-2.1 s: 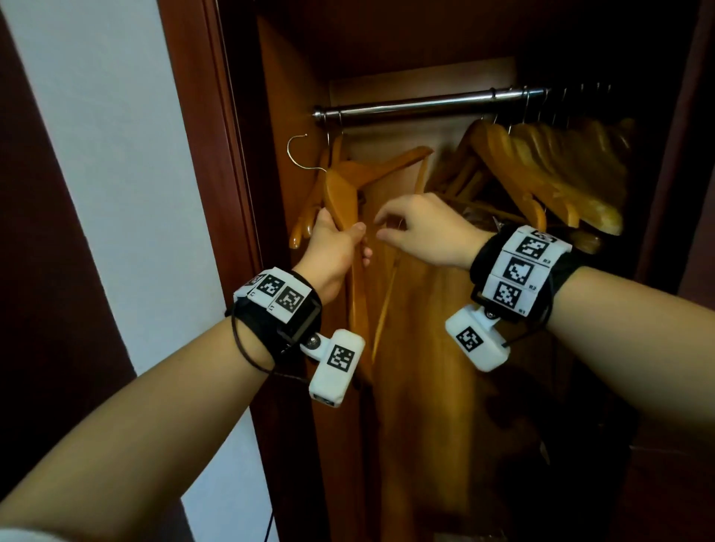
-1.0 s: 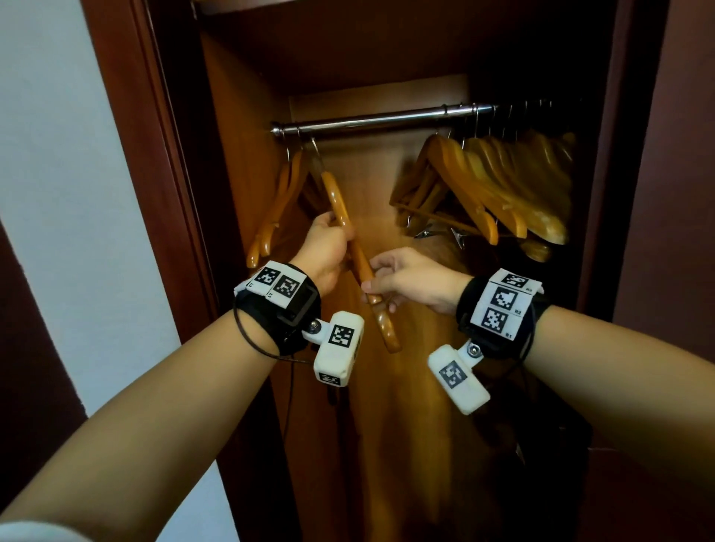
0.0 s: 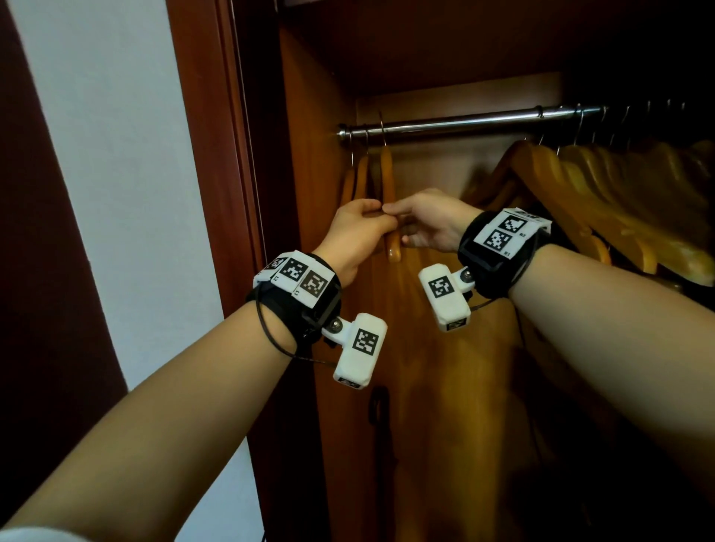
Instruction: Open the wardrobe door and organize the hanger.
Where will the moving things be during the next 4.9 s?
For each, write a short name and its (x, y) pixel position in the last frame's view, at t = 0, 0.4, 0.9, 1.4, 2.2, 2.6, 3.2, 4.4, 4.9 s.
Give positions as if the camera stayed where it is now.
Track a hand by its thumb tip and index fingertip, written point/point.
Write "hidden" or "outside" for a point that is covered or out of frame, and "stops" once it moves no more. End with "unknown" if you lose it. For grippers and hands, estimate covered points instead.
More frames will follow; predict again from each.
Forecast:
brown wooden hanger: (388, 184) (377, 186) (366, 184) (375, 201) stops
brown wooden hanger: (547, 192) (547, 192) (547, 192) (547, 192) (547, 192) (547, 182) (537, 168) (476, 244) (463, 260)
left hand: (394, 219)/(379, 201) (386, 238)/(370, 207) (380, 243)/(383, 209) (450, 235)/(462, 222) (525, 264)/(539, 247) (516, 268)/(528, 251) (501, 254)/(514, 240) (446, 293)/(430, 268) (447, 294)/(408, 270)
right hand: (383, 211)/(382, 216) (373, 212)/(370, 221) (365, 256)/(347, 248) (457, 240)/(450, 224) (582, 249)/(571, 224) (575, 249)/(571, 207) (578, 196)/(554, 190) (543, 260)/(529, 233) (576, 286)/(549, 258)

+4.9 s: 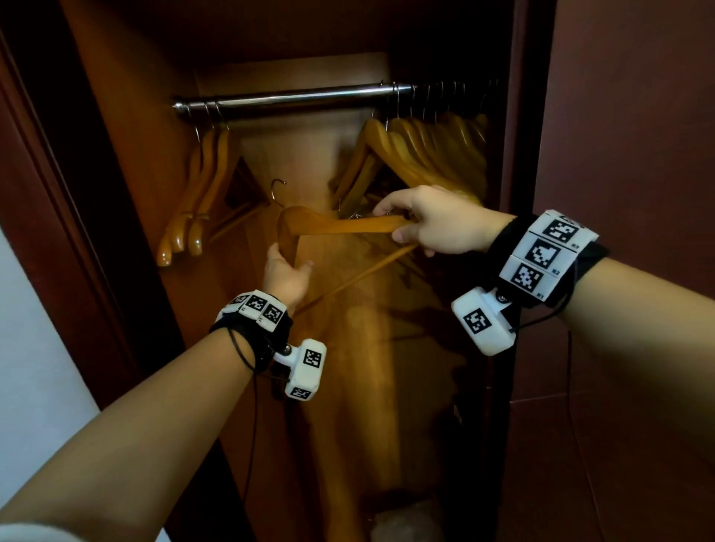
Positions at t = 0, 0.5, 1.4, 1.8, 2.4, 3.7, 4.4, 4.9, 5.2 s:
brown wooden hanger: (318, 226) (302, 226) (224, 223) (242, 225) (259, 193) (227, 160) (238, 172) stops
light wooden hanger with metal clips: (393, 156) (393, 156) (393, 156) (393, 156) (393, 156) (393, 156) (393, 156) (393, 156) (378, 153)
left hand: (310, 259)/(273, 242) (295, 253)/(278, 253) (246, 241)/(237, 224) (262, 238)/(256, 218) (272, 212)/(264, 189) (241, 199)/(233, 170) (344, 187)/(354, 171) (359, 215)/(365, 203) (348, 218)/(355, 204)
right hand: (393, 232)/(373, 213) (399, 190)/(388, 171) (260, 266)/(263, 246) (263, 312)/(291, 298) (269, 227)/(275, 230) (236, 182)/(232, 193) (355, 206)/(348, 203) (417, 198)/(408, 172) (415, 198)/(405, 165)

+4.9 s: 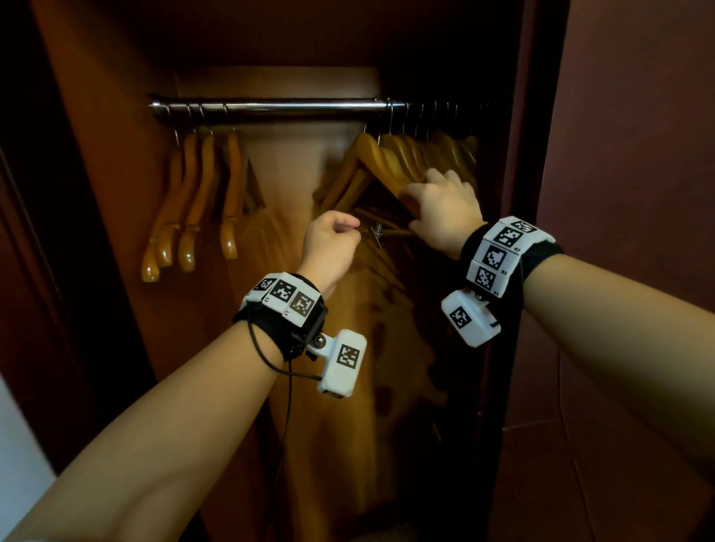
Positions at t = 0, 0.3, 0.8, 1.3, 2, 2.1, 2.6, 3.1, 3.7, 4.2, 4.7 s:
light wooden hanger with metal clips: (383, 170) (377, 171) (359, 158) (334, 211) (320, 232) (316, 238) (318, 256) (307, 246) (217, 239) (198, 244) (264, 236)
left hand: (353, 232)/(360, 221) (342, 235)/(349, 222) (328, 224)/(336, 212) (308, 218)/(316, 206) (307, 262)/(294, 244) (307, 267)/(288, 250) (301, 283)/(294, 278) (301, 275)/(287, 265) (224, 284)/(219, 263) (227, 276)/(222, 247) (281, 244)/(270, 218)
right hand: (413, 218)/(403, 191) (411, 217)/(400, 184) (391, 190)/(388, 166) (371, 214)/(365, 208) (373, 229)/(358, 216) (380, 234)/(362, 220) (404, 249)/(386, 233) (419, 236)/(404, 214) (352, 227)/(338, 184) (251, 259)/(260, 245) (264, 328)/(298, 328)

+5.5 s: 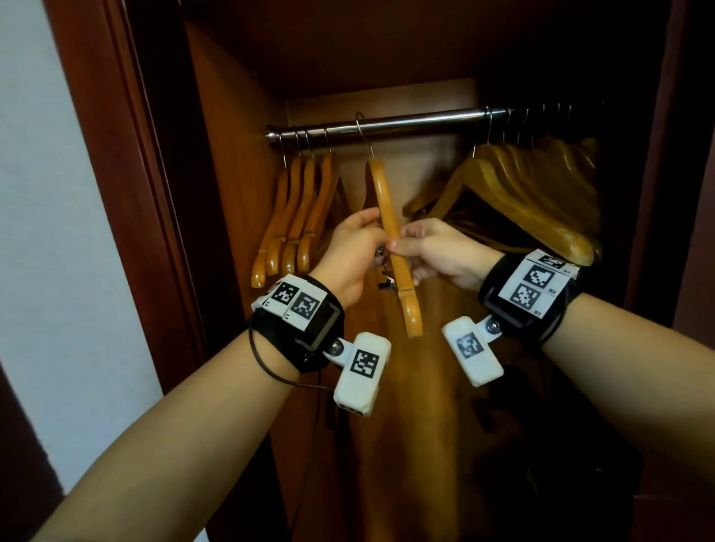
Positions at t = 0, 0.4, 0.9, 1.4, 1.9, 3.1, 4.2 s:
light wooden hanger with metal clips: (388, 218) (369, 190) (363, 193) (360, 202) (357, 208) stops
wide-shouldered wooden hanger: (508, 201) (508, 201) (508, 201) (508, 201) (508, 201) (496, 194) (452, 192)
left hand: (390, 238)/(381, 210) (378, 221)/(363, 196) (373, 230)/(370, 208) (374, 245)/(358, 214) (435, 245)/(442, 220) (470, 266)/(475, 245) (424, 254)/(429, 233)
right hand: (387, 244)/(387, 251) (365, 205)/(362, 215) (359, 210)/(357, 218) (360, 222)/(354, 234) (424, 249)/(409, 250) (527, 239)/(528, 209) (482, 216)/(473, 201)

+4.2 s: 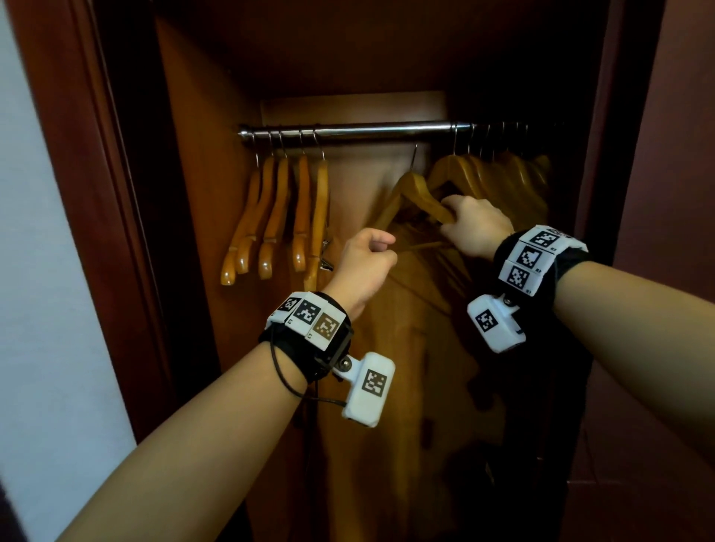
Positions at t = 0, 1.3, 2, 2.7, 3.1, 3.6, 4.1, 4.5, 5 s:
wide-shouldered wooden hanger: (419, 198) (432, 268) (467, 331) (345, 324) (388, 280) (457, 279) (421, 253) (371, 218) (355, 195)
left hand: (389, 256)/(394, 236) (396, 307)/(361, 276) (398, 347)/(372, 329) (330, 369)/(299, 346) (377, 306)/(365, 291) (421, 268)/(411, 255) (405, 260)/(410, 234) (368, 258)/(382, 235) (356, 220)/(361, 207)
right hand: (445, 222)/(438, 207) (497, 301)/(474, 256) (594, 357)/(562, 306) (461, 277)/(452, 225) (434, 337)/(420, 290) (433, 395)/(444, 364) (407, 305)/(398, 287) (379, 240)/(361, 240) (362, 208)/(347, 218)

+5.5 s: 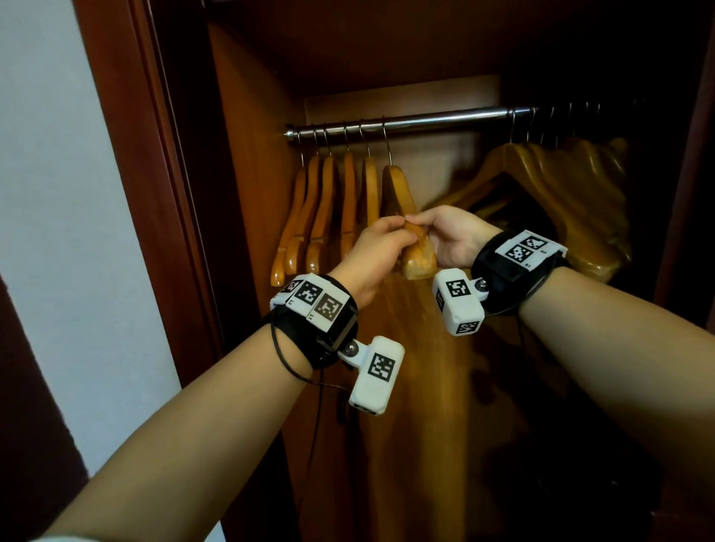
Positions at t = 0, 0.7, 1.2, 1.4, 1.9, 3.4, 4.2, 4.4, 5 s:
dark wooden hanger with crossbar: (531, 184) (531, 184) (531, 184) (531, 184) (511, 185) (447, 186) (442, 189) (442, 189) (432, 187)
bunch of wooden hangers: hidden hidden (562, 178) (562, 178) (562, 178) (562, 178) (543, 182) (535, 179) (489, 178)
left hand: (412, 234)/(405, 216) (462, 232)/(477, 208) (537, 268)/(537, 241) (521, 275)/(523, 251) (507, 282)/(513, 258) (498, 231)/(510, 210) (510, 254)/(506, 235) (508, 267)/(504, 241) (485, 265)/(471, 227)
right hand: (409, 223)/(392, 233) (473, 240)/(467, 214) (557, 267)/(557, 231) (546, 267)/(556, 230) (522, 247)/(539, 211) (526, 225)/(565, 193) (521, 230)/(562, 196) (516, 226)/(556, 201) (465, 221)/(494, 214)

